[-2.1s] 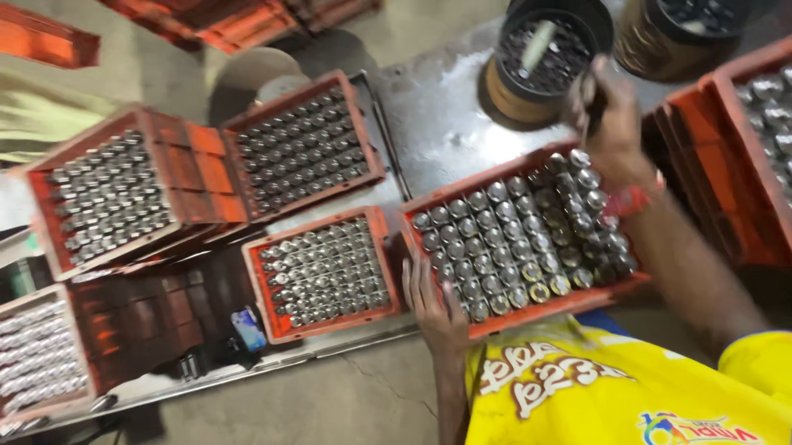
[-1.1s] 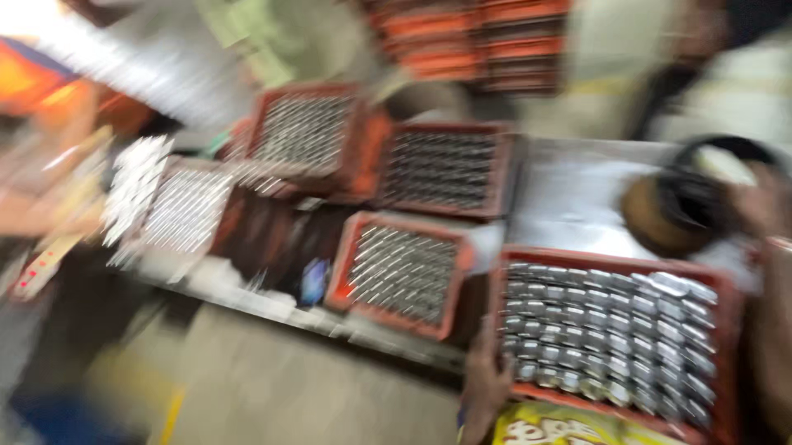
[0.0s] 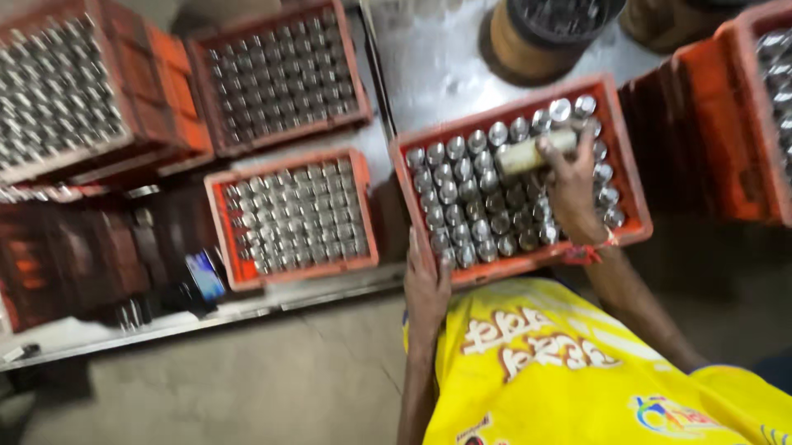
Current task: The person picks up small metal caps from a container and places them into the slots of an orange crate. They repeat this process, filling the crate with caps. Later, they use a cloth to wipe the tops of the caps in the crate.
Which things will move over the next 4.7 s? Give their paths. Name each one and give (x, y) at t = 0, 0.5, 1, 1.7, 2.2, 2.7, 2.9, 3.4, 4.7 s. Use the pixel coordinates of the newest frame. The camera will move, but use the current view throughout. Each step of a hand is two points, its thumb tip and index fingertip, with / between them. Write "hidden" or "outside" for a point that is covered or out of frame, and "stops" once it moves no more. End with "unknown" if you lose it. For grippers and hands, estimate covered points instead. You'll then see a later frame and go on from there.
cream plastic cylindrical rod: (536, 152) (451, 138) (437, 148) (429, 153) (504, 126) (552, 120) (536, 122) (579, 109) (674, 105)
left hand: (446, 260)/(413, 230) (421, 329)/(364, 303) outside/(257, 408) (398, 368)/(343, 329) (477, 382)/(457, 344) (469, 378)/(453, 342) (465, 377)/(449, 341) (459, 380)/(443, 342) (440, 375)/(436, 347)
right hand: (545, 144)/(563, 125) (457, 131)/(476, 95) (435, 143)/(447, 116) (438, 151)/(441, 122) (500, 124)/(507, 103) (538, 121)/(539, 100) (541, 121)/(551, 107) (583, 105)/(604, 85) (623, 97)/(638, 90)

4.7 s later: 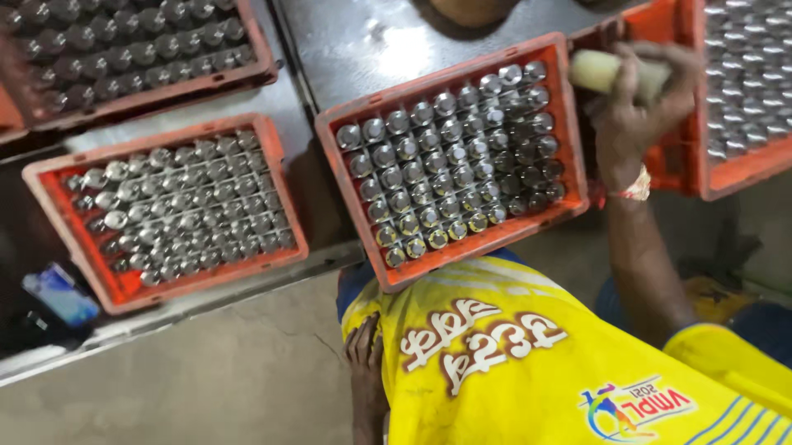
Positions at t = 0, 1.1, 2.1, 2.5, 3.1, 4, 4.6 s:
cream plastic cylindrical rod: (619, 75) (506, 121) (499, 125) (435, 144) (386, 162) (501, 157) (485, 155)
left hand: (387, 356)/(380, 330) (401, 353)/(386, 326) (413, 355)/(398, 325) (409, 355)/(396, 318) (403, 347)/(397, 307) (407, 355)/(395, 314) (388, 355)/(385, 317)
right hand: (561, 58)/(576, 51) (506, 118)/(523, 102) (485, 112)/(505, 88) (433, 160)/(433, 132) (379, 165)/(379, 143) (498, 141)/(516, 110) (478, 167)/(492, 141)

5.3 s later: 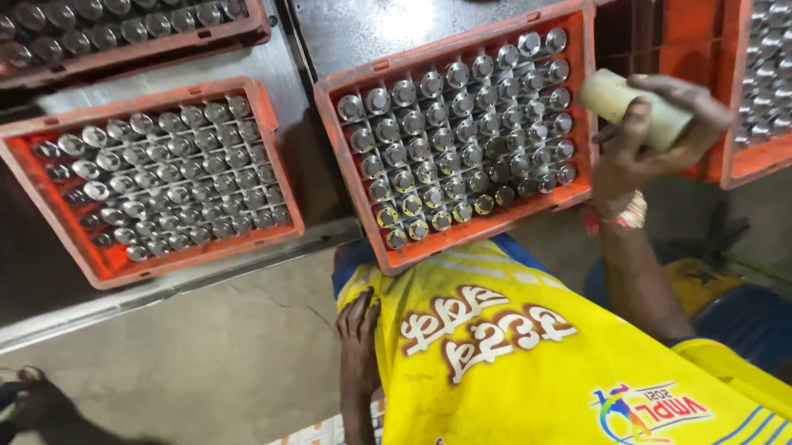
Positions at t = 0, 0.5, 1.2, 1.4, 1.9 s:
cream plastic cylindrical rod: (636, 110) (654, 85) (581, 131) (648, 142) (575, 149)
right hand: (636, 96)/(651, 79) (650, 76)/(663, 72) (575, 118)/(590, 107) (652, 141)/(675, 131) (572, 143)/(588, 129)

